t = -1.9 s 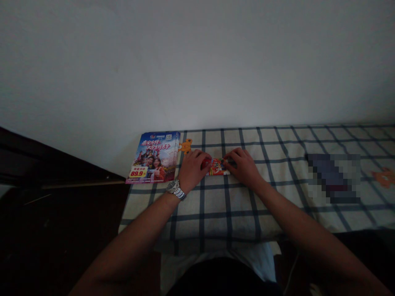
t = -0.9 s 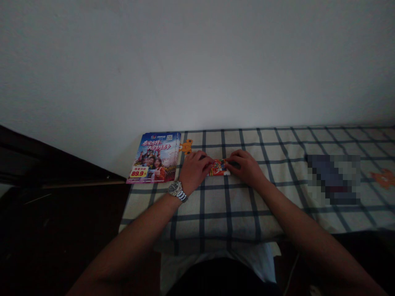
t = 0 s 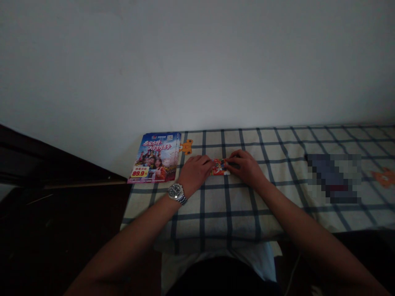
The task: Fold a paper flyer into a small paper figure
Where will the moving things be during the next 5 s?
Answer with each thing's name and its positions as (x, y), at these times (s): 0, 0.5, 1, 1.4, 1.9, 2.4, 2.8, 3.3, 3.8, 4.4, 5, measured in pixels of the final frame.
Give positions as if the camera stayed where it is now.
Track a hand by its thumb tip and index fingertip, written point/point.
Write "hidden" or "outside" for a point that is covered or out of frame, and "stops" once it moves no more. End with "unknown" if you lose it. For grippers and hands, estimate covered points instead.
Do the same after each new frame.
left hand: (214, 168)/(215, 166) (213, 180)/(218, 169) (212, 178)/(217, 169) (214, 173)/(217, 168) stops
right hand: (226, 165)/(224, 161) (226, 165)/(225, 162) (223, 171)/(218, 168) (220, 172)/(220, 169) (220, 173)/(220, 169) (220, 173)/(221, 169) (220, 173)/(221, 170) (221, 173)/(220, 170) (225, 175)/(219, 168) (228, 174)/(219, 166) (230, 174)/(219, 166)

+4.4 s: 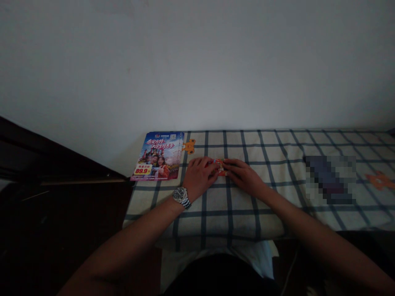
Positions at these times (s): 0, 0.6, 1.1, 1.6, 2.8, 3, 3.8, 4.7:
red and white folded paper flyer: (220, 167) (220, 167) (221, 167) (220, 166) (216, 167) (216, 167) (216, 167) (217, 158)
left hand: (217, 172)/(219, 166) (217, 172)/(219, 166) (218, 172)/(219, 166) (218, 172)/(219, 165) (204, 173)/(217, 163) (204, 173)/(216, 165) (205, 176)/(217, 167) (213, 178)/(217, 167)

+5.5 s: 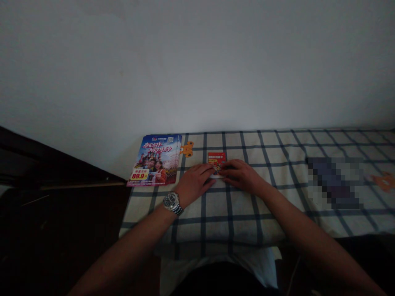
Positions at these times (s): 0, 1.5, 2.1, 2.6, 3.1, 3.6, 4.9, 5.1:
left hand: (214, 181)/(216, 172) (204, 172)/(207, 163) (212, 178)/(214, 170) (212, 177)/(214, 170) (215, 182)/(217, 171) (217, 186)/(220, 176) (221, 192)/(224, 181) (221, 193)/(225, 180)
right hand: (224, 179)/(219, 175) (226, 178)/(224, 175) (227, 178)/(225, 175) (229, 178)/(224, 174) (230, 175)/(225, 173) (233, 171)/(230, 170) (225, 166)/(226, 164) (225, 166)/(226, 165)

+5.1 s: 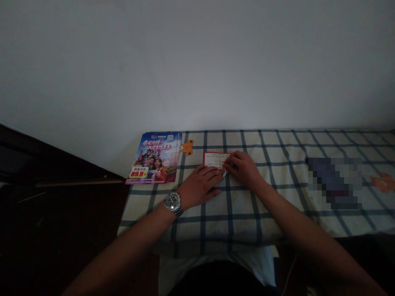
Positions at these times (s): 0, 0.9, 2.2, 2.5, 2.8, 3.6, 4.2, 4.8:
right hand: (225, 166)/(226, 164) (229, 175)/(222, 168) stops

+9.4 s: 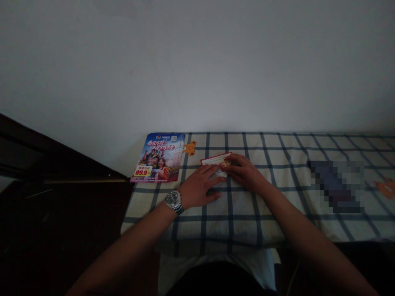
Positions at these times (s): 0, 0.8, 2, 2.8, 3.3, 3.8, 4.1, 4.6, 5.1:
right hand: (229, 174)/(222, 169) (228, 175)/(227, 174) (230, 170)/(230, 170) (236, 159)/(237, 161) (236, 160)/(236, 161) (229, 170)/(225, 170) (228, 171)/(225, 171) stops

